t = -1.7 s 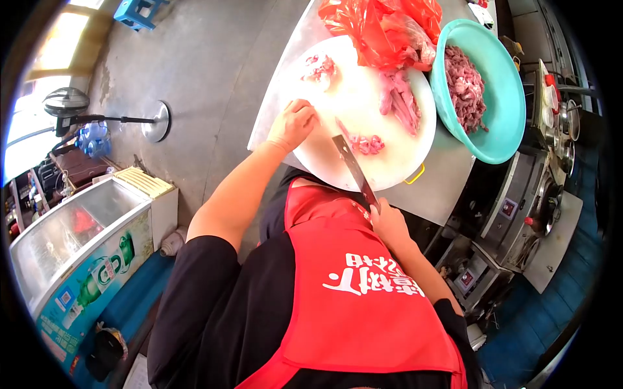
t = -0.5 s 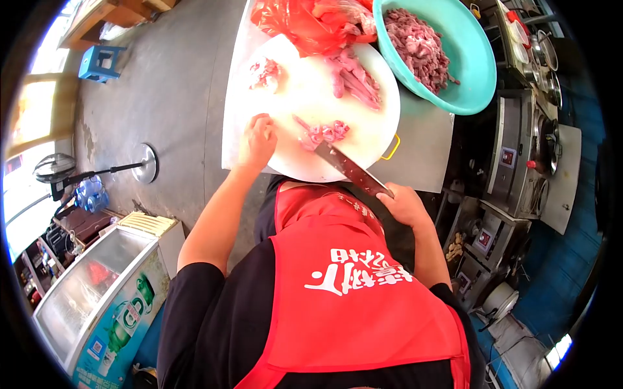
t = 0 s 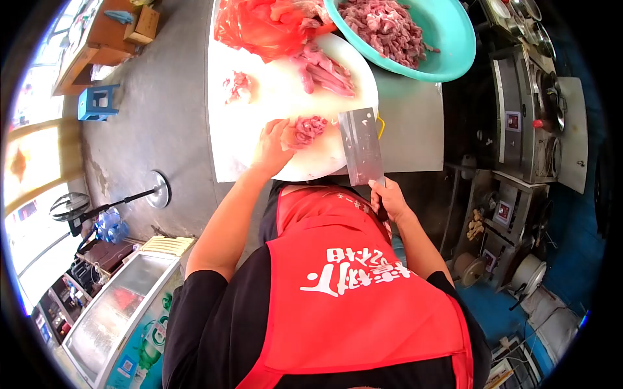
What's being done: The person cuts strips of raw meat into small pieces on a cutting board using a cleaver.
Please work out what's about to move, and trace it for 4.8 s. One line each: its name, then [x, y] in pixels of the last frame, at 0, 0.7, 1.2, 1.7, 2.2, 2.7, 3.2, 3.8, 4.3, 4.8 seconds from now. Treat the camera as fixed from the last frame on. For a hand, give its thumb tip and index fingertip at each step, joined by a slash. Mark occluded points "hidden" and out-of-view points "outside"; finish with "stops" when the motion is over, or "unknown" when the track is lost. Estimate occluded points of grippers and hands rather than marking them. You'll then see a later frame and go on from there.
steel cleaver with dark red handle: [363, 154] [351, 147] [433, 96] [401, 148] [388, 137] [372, 138] [378, 142] [378, 140] [342, 141] [357, 157]
handful of chopped raw meat: [307, 130] [316, 127] [386, 13] [379, 14] [379, 14] [379, 14] [379, 14] [379, 14] [379, 14] hidden
long strip of raw meat: [326, 79] [326, 79] [326, 79] [326, 79] [310, 82] [294, 73] [283, 59] [289, 99] [293, 121] [291, 121]
left hand: [289, 146]/[287, 120] [314, 137]/[318, 113] [412, 31]/[419, 15] [303, 90]/[306, 89] [276, 70]/[273, 67] [279, 58]/[275, 52] [270, 40]/[266, 35] [328, 138]/[327, 124] [320, 134]/[326, 128] [316, 131]/[323, 126]
right hand: [370, 181]/[372, 188] [355, 177]/[358, 186] [419, 134]/[412, 146] [393, 184]/[390, 192] [384, 176]/[383, 184] [372, 177]/[372, 185] [376, 181]/[375, 187] [376, 176]/[376, 183] [363, 172]/[369, 171] [380, 191]/[386, 192]

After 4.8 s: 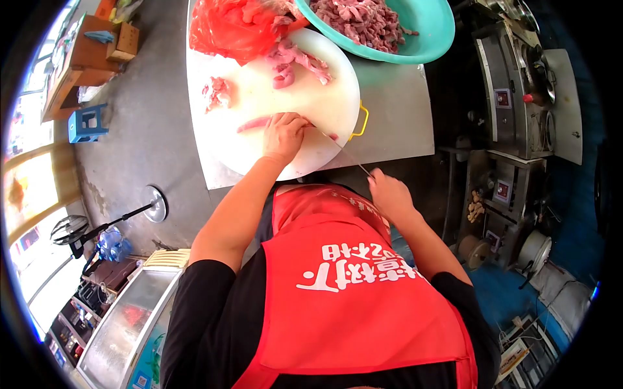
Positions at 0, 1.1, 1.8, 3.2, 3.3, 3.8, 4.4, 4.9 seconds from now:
steel cleaver with dark red handle: [343, 149] [311, 137] [295, 130] [278, 129] [271, 125] [289, 131] [312, 137] [295, 142]
long strip of raw meat: [273, 121] [265, 121] [260, 120] [252, 123] [253, 121] [248, 124] [242, 127] [242, 128]
left hand: [299, 128]/[305, 121] [283, 128]/[286, 122] [272, 127]/[272, 122] [253, 130]/[255, 121] [253, 130]/[255, 120] [246, 134]/[248, 127] [236, 134]/[238, 131] [235, 134]/[237, 128]
right hand: [370, 181]/[377, 181] [334, 160]/[340, 160] [323, 156]/[330, 155] [307, 151]/[316, 148] [302, 147]/[309, 144] [321, 154]/[329, 150] [345, 160]/[351, 155] [328, 160]/[336, 159]

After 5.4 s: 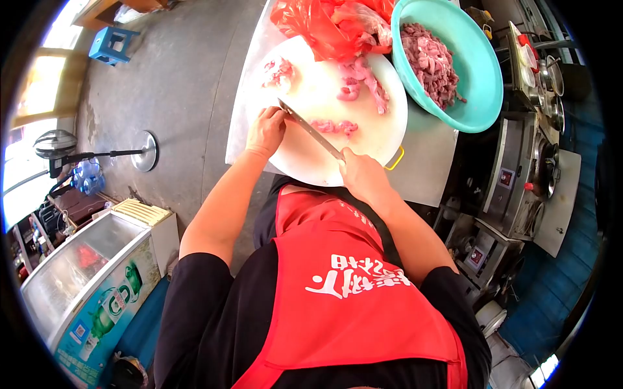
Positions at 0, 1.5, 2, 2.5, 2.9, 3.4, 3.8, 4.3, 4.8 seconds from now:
steel cleaver with dark red handle: [315, 134] [360, 170] [355, 161] [379, 164] [367, 131] [361, 121] stops
long strip of raw meat: [349, 90] [349, 90] [343, 91] [325, 115] [313, 124] stops
handful of chopped raw meat: [336, 127] [345, 129] [355, 128] [362, 124] stops
left hand: [281, 121]/[286, 115] [333, 102]/[341, 93] [329, 101]/[325, 97] [329, 117]/[329, 111] [285, 133]/[286, 120] stops
right hand: [340, 164]/[346, 161] [375, 207]/[379, 208] [360, 197]/[366, 200] [366, 210]/[378, 195] [366, 184]/[369, 165] [358, 238]/[365, 233] [355, 249]/[349, 250] [361, 244]/[351, 246] [368, 241]/[355, 244]

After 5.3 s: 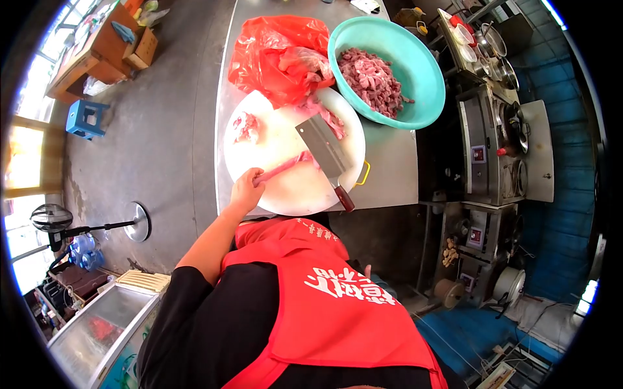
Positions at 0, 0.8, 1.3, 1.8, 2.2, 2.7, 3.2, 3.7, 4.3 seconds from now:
steel cleaver with dark red handle: [323, 150] [325, 151] [334, 153] [341, 174] [355, 178] [335, 182] [320, 186] [343, 200] [343, 209]
long strip of raw meat: [281, 168] [285, 167] [275, 171] [308, 171] [287, 167] [281, 166] [279, 166] stops
left hand: [262, 184]/[260, 173] [270, 177]/[265, 177] [279, 170]/[280, 169] [307, 172]/[306, 170] [273, 167]/[278, 157] [307, 182]/[312, 178] [307, 179]/[311, 175] [302, 178]/[304, 174] [297, 177]/[299, 173]
right hand: [365, 247]/[354, 257] [343, 193]/[358, 177] [353, 188]/[362, 166] [352, 210]/[355, 210] [362, 214]/[363, 215] [350, 212]/[354, 214] [333, 214]/[340, 210] [356, 231]/[359, 231] [358, 236]/[363, 238]

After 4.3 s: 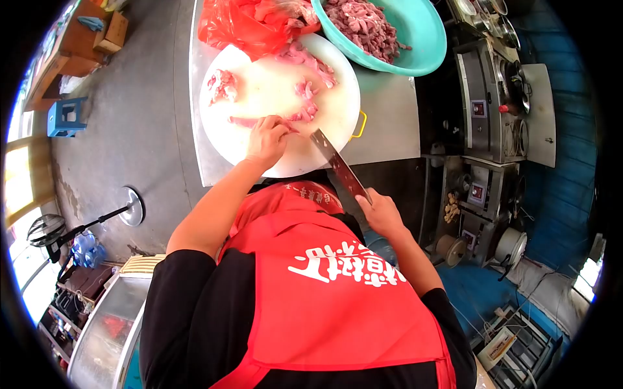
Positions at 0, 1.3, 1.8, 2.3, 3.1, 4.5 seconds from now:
steel cleaver with dark red handle: [340, 166] [326, 164] [304, 152] [278, 135] [268, 135] [260, 138]
long strip of raw meat: [259, 123] [259, 123] [257, 123] [252, 122] [244, 122] [232, 122]
left hand: [284, 134]/[286, 129] [265, 132]/[266, 129] [259, 131]/[262, 125] [253, 131]/[255, 124] [244, 131]/[246, 123] [227, 127]/[230, 121]
right hand: [358, 196]/[364, 197] [349, 197]/[355, 197] [328, 183]/[334, 180] [301, 162]/[309, 163] [290, 161]/[299, 162] [284, 165]/[293, 163]

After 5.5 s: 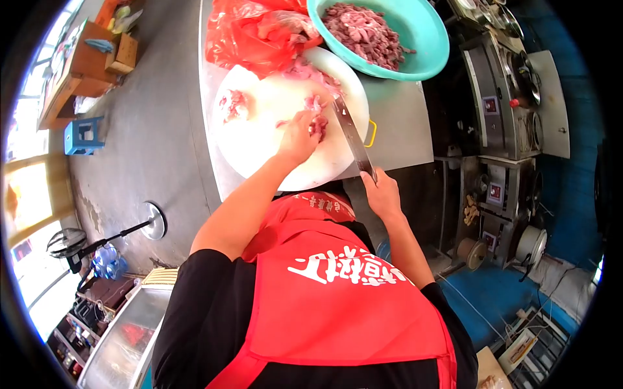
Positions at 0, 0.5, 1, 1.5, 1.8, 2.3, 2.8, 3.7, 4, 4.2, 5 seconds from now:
steel cleaver with dark red handle: [353, 138] [354, 149] [314, 148] [408, 73] [397, 120] [380, 141] [377, 148] [367, 153] [365, 150] [364, 150] [348, 147]
handful of chopped raw meat: [315, 120] [315, 129] [290, 139] [351, 5] [357, 24] stops
thin strip of raw meat: [319, 77] [319, 77] [319, 77] [319, 77] [319, 77] [319, 77] [319, 77] [302, 57] [316, 75] [306, 120] [292, 131]
left hand: [316, 131]/[317, 116] [320, 125]/[327, 113] [300, 157]/[286, 118] [375, 11]/outside [336, 22]/[330, 12] [339, 44]/[345, 38] [349, 22]/[350, 16] [300, 45]/[300, 44] [322, 67]/[319, 65] [307, 124]/[304, 113] [275, 141]/[272, 134]
right hand: [364, 174]/[368, 173] [359, 182]/[361, 185] [326, 179]/[327, 179] [401, 113]/[398, 117] [399, 165]/[397, 165] [393, 181]/[393, 175] [392, 186]/[393, 180] [383, 189]/[384, 183] [380, 186]/[381, 180] [376, 188]/[378, 187] [367, 177]/[366, 180]

